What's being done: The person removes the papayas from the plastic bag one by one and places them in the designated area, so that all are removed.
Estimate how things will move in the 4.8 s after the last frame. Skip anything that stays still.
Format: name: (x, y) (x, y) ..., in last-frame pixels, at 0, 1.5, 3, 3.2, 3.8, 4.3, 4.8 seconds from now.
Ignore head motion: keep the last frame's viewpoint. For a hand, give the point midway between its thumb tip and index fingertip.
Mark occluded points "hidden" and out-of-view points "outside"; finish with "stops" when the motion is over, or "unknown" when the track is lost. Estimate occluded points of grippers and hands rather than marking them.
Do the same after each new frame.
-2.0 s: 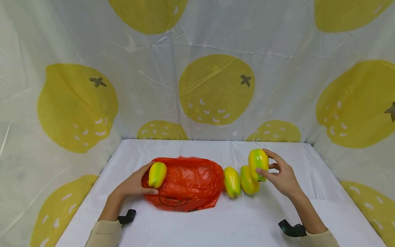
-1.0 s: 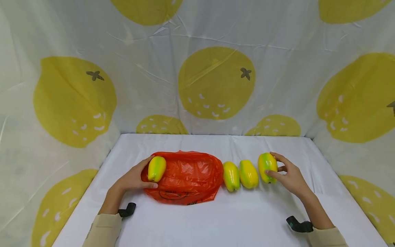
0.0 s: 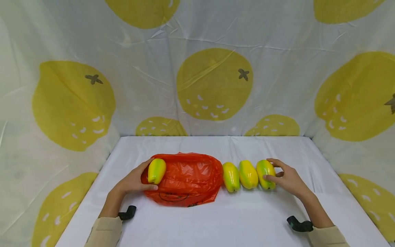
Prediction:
right hand: (262, 168) (262, 168) (265, 169) (263, 169) (262, 170) (264, 168) (267, 162)

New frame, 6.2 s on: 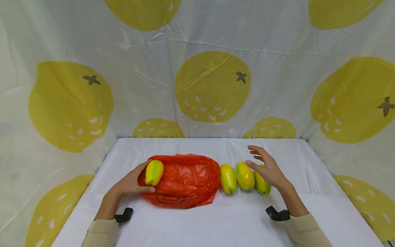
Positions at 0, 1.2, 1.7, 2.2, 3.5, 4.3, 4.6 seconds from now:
right hand: (244, 155) (208, 158) (194, 161) (184, 162) (154, 170) (148, 171) (151, 171)

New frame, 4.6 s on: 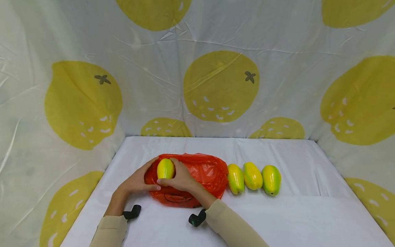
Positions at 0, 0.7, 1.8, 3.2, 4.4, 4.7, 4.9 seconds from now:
yellow papaya with a green streak: (165, 169) (175, 169) (199, 164) (225, 159) (249, 159) (256, 159) (261, 159)
right hand: (159, 170) (169, 169) (195, 164) (222, 159) (247, 158) (254, 159) (259, 158)

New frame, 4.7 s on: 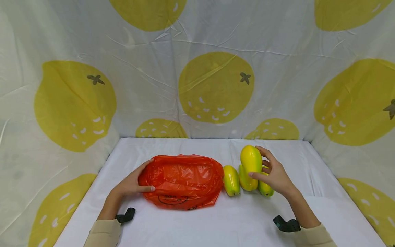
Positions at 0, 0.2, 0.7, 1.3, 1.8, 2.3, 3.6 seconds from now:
yellow papaya with a green streak: (251, 161) (256, 160) (268, 158) (279, 162) (287, 169) (289, 174) (284, 178)
right hand: (249, 160) (254, 159) (266, 157) (278, 161) (285, 167) (286, 172) (280, 176)

